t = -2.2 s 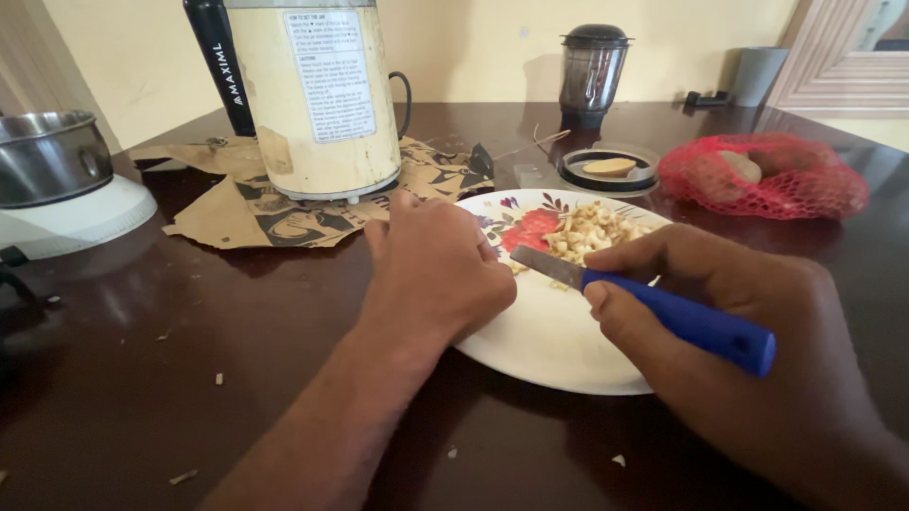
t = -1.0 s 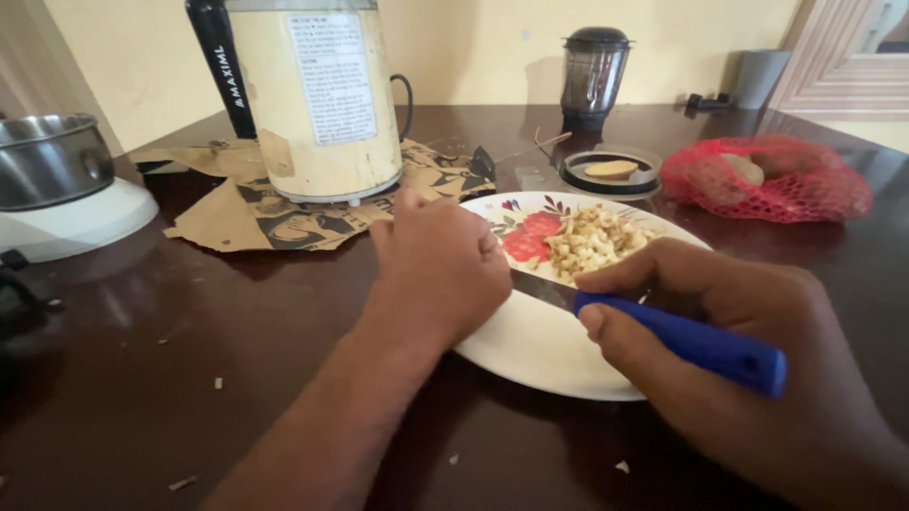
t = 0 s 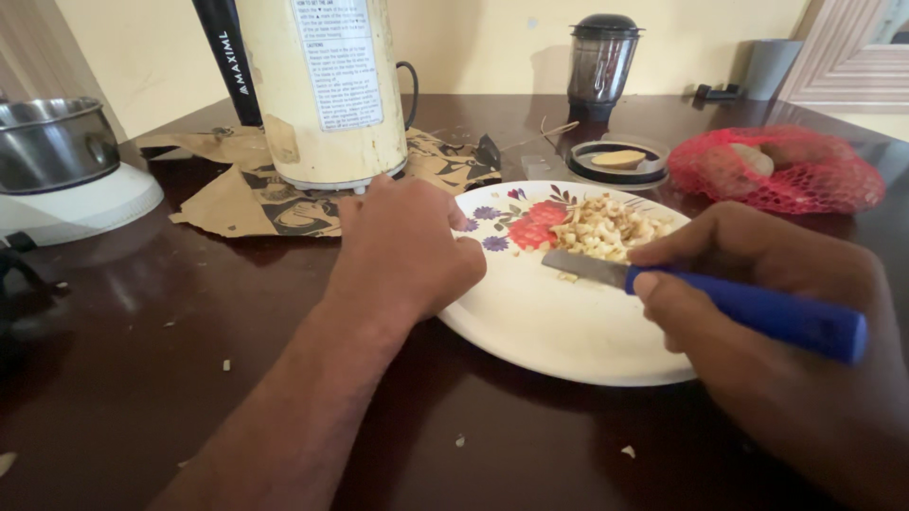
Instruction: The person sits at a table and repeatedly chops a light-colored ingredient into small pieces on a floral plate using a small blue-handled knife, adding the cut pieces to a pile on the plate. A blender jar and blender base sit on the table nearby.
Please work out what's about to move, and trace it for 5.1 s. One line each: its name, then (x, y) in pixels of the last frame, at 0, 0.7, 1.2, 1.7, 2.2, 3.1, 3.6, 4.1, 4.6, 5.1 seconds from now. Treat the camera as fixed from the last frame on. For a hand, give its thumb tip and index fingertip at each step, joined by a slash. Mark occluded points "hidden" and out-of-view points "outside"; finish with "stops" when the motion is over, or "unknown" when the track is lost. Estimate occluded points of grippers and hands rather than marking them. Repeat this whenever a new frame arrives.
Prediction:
blue-handled knife: (692, 295) (697, 297) (685, 293) (678, 294) (675, 283) (666, 285) (664, 288) (669, 289) (671, 282) (657, 279)
left hand: (458, 253)/(456, 230) (462, 244)/(469, 251) (476, 232)/(475, 227) (506, 248)/(502, 259) (508, 257)/(521, 250) (512, 257)/(516, 261) (501, 237)/(493, 242) (526, 263)/(515, 251) (530, 265)/(507, 247) (526, 260)/(506, 244)
right hand: (653, 288)/(655, 267) (655, 287)/(652, 268) (642, 285)/(649, 266) (638, 285)/(640, 266) (638, 279)/(640, 260) (626, 284)/(627, 260) (618, 294)/(618, 269) (624, 291)/(625, 261) (627, 284)/(634, 259) (625, 283)/(620, 260)

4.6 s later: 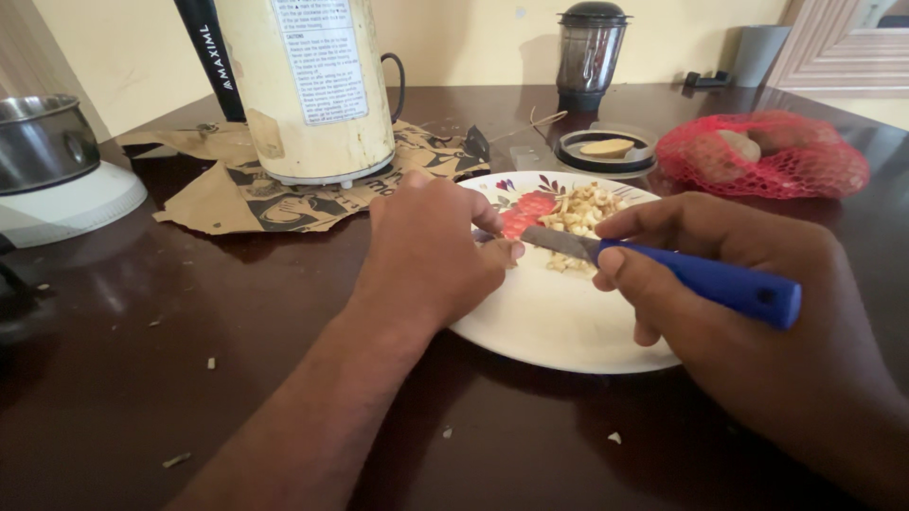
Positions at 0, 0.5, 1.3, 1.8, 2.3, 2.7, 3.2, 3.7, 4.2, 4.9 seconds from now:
blue-handled knife: (658, 267) (644, 264) (634, 253) (609, 245) (591, 259) (592, 255) (610, 262) (674, 267) (634, 275) (682, 261)
small pale ginger slice: hidden hidden (505, 267) (509, 264) (511, 257) (512, 257) (511, 259) (514, 246) hidden hidden
left hand: (518, 254)/(494, 235) (514, 248)/(493, 233) (504, 254)/(492, 248) (512, 255)/(492, 249) (494, 243)/(494, 244) (494, 247)/(493, 246) (496, 247)/(481, 244) (475, 225)/(470, 235) (494, 234)/(476, 249) (482, 238)/(474, 247)
right hand: (614, 270)/(621, 244) (612, 268)/(607, 246) (607, 267)/(609, 233) (591, 262)/(594, 232) (576, 273)/(578, 246) (575, 267)/(582, 251) (598, 286)/(604, 260) (653, 270)/(643, 249) (614, 283)/(615, 262) (669, 265)/(664, 247)

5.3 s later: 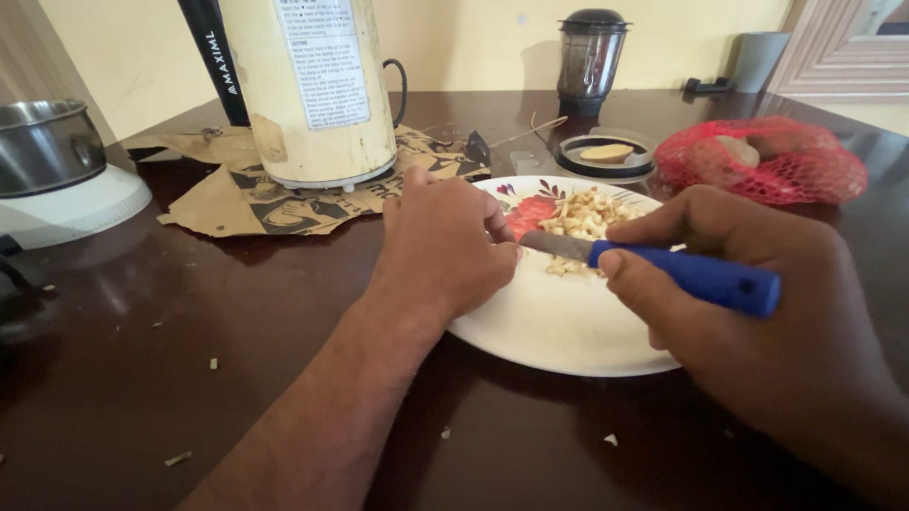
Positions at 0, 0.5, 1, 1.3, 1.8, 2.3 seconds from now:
blue-handled knife: (646, 264) (626, 280) (641, 272) (635, 285) (643, 270) (626, 273)
right hand: (616, 270)/(625, 249) (600, 294)/(608, 275) (618, 279)/(622, 262) (601, 295)/(608, 275) (618, 277)/(621, 258) (606, 286)/(609, 270)

